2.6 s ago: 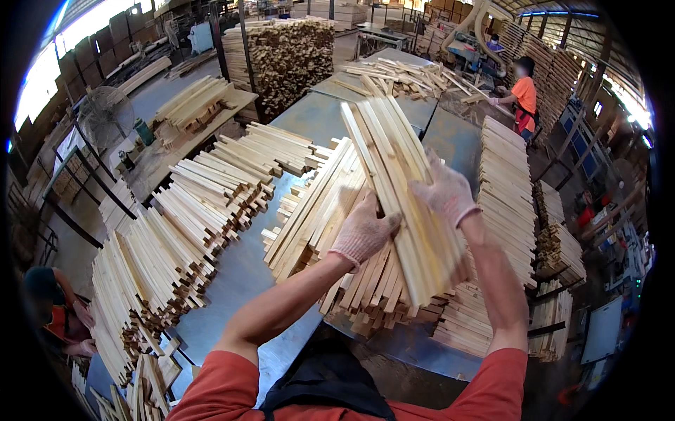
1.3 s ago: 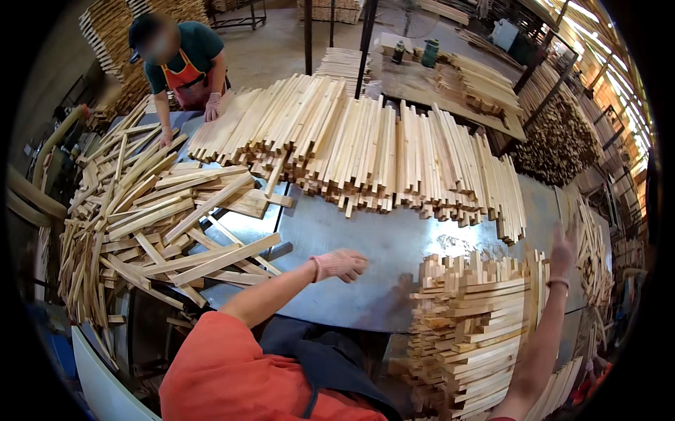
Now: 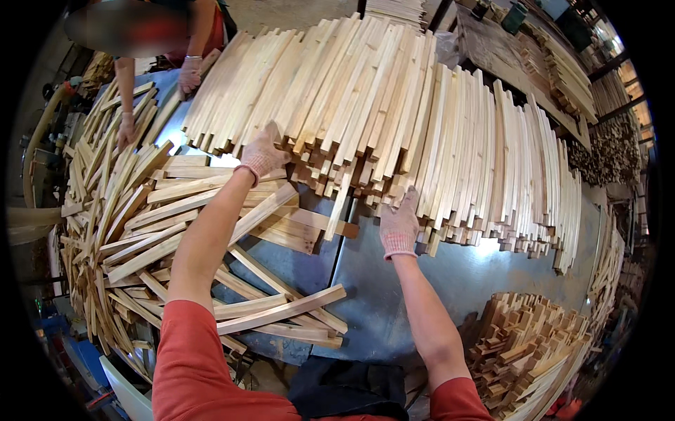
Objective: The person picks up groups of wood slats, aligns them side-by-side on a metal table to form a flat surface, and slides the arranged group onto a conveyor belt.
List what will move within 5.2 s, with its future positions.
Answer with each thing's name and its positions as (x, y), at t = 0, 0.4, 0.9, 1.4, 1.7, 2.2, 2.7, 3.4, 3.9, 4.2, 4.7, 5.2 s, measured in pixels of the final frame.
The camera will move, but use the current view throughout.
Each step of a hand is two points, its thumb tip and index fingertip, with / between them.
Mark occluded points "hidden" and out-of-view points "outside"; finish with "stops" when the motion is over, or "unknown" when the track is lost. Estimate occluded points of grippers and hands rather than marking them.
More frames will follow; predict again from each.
wide bundle of knotty wood slats: (356, 89) (362, 96) (361, 96) (347, 95) (344, 95) (353, 97) (343, 160) (340, 159) (336, 155) (336, 166) (345, 166) (371, 292)
left hand: (287, 157)/(273, 131) (282, 143)/(276, 127) (269, 189)/(256, 160) (283, 154)/(277, 136) (276, 148)/(270, 130) (280, 139)/(276, 119) (258, 225)/(246, 199) (279, 171)/(276, 178) (279, 182)/(278, 174) (274, 200)/(274, 189) (265, 212)/(263, 196) (272, 310)/(256, 252)
right hand: (385, 204)/(412, 190) (390, 198)/(408, 179) (374, 241)/(396, 216) (386, 211)/(410, 190) (378, 213)/(404, 190) (378, 213)/(402, 192) (355, 307)/(372, 284) (385, 216)/(384, 220) (386, 227)/(387, 222) (383, 247)/(387, 233) (401, 261)/(407, 236) (441, 304)/(447, 279)

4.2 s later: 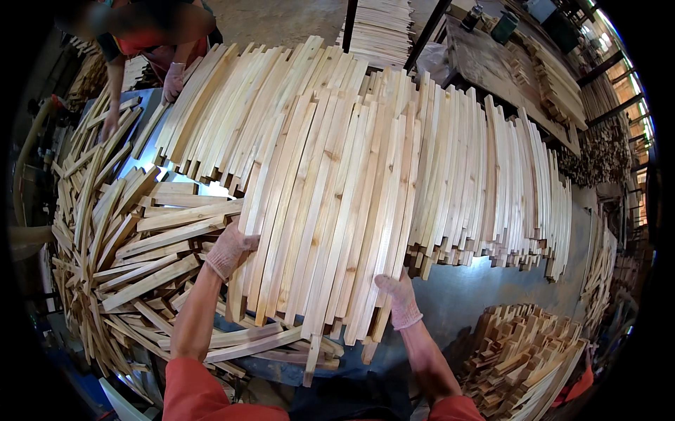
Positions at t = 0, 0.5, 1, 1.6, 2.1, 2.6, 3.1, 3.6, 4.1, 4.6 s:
wide bundle of knotty wood slats: (329, 210) (338, 205) (369, 256) outside outside hidden hidden outside outside hidden
left hand: (266, 236)/(264, 220) (258, 253)/(255, 232) (275, 355)/(254, 297) outside outside unknown
right hand: (376, 277)/(379, 261) (395, 293)/(400, 266) (435, 331)/(439, 307) (477, 374)/(478, 358) (436, 415)/(431, 409) unknown

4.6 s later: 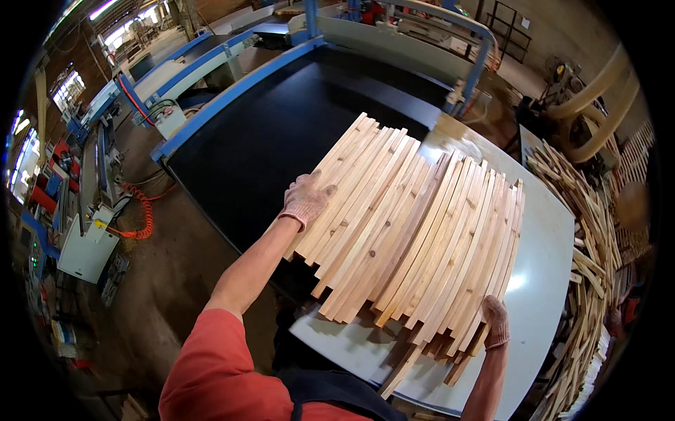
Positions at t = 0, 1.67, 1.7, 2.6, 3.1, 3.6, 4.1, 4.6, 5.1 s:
wide bundle of knotty wood slats: (448, 247) (412, 208) (411, 207) (468, 261) (472, 258) (459, 255) (453, 248) (455, 250) (443, 244)
small batch of wood slats: (353, 195) (329, 169) stops
bunch of a few wood slats: hidden hidden hidden (523, 290) (516, 284) (504, 276) (521, 306) (529, 307) (529, 307)
single brownish wood slat: hidden hidden hidden hidden hidden hidden (493, 267) (494, 269) (504, 293)
left hand: (333, 189)/(316, 172) (372, 197)/(366, 182) (370, 199)/(365, 185) (471, 285)/(458, 248) (469, 271)/(452, 251) (466, 294)/(459, 254) (464, 286)/(457, 251) (460, 286)/(450, 252) (337, 331)/(328, 307)
right hand: (490, 299)/(487, 292) (436, 232)/(450, 240) (435, 232)/(449, 240) (516, 305)/(517, 300) (505, 291)/(507, 293) (490, 268)/(514, 253) (516, 296)/(538, 280) (476, 293)/(489, 275) (495, 320)/(511, 297)

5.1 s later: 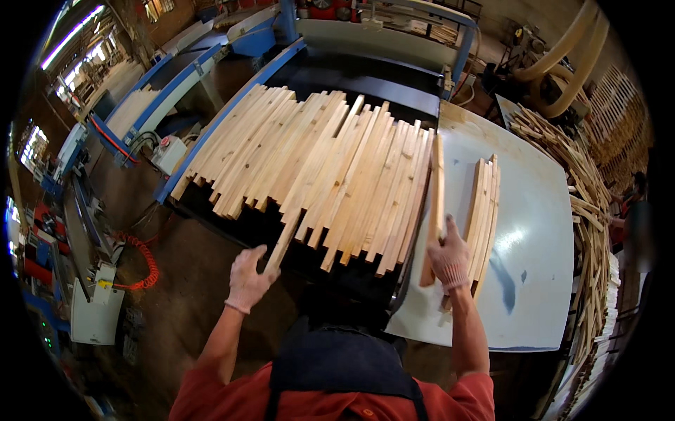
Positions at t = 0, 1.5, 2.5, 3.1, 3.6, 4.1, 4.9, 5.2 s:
single brownish wood slat: (435, 208) (422, 324) (422, 324) (422, 324) (422, 324) (422, 324) hidden hidden
left hand: (277, 270)/(265, 248) (206, 177)/(191, 163) (177, 275)/(187, 274) (271, 389)/(280, 390) outside outside outside outside
right hand: (437, 241)/(451, 216) (426, 260)/(445, 243) (372, 305)/(388, 292) (291, 394)/(304, 384) outside outside outside outside

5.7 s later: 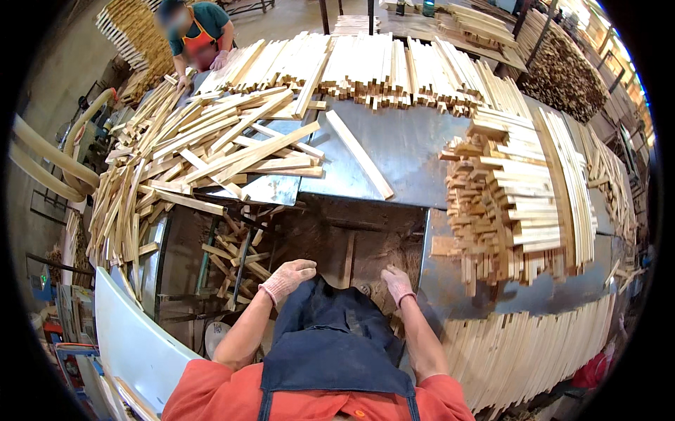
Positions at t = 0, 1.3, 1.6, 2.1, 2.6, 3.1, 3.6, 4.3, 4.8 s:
single pale wood slat: (359, 154) (369, 110) (393, 75) (397, 69) hidden hidden hidden hidden hidden
pair of pale wood slats: (311, 82) (314, 88) (332, 61) (343, 59) hidden hidden hidden hidden hidden
wide bundle of pale wood slats: (359, 61) (359, 61) (359, 61) (364, 66) (366, 74) (364, 83) (364, 110) (366, 111) (365, 104)
left hand: (314, 272)/(314, 266) (308, 131)/(302, 131) (329, 91)/(321, 90) (344, 78)/(333, 78) (331, 76)/(320, 79) (326, 95)/(317, 96) (320, 105)/(310, 114) (332, 105)/(326, 112) (328, 99)/(325, 105)
right hand: (384, 272)/(388, 266) (374, 149)/(389, 147) (387, 92)/(401, 94) (395, 81)/(400, 77) (401, 75)/(413, 80) (401, 92)/(413, 99) (409, 123)/(411, 135) (412, 123)/(409, 130) (412, 116)/(410, 122)

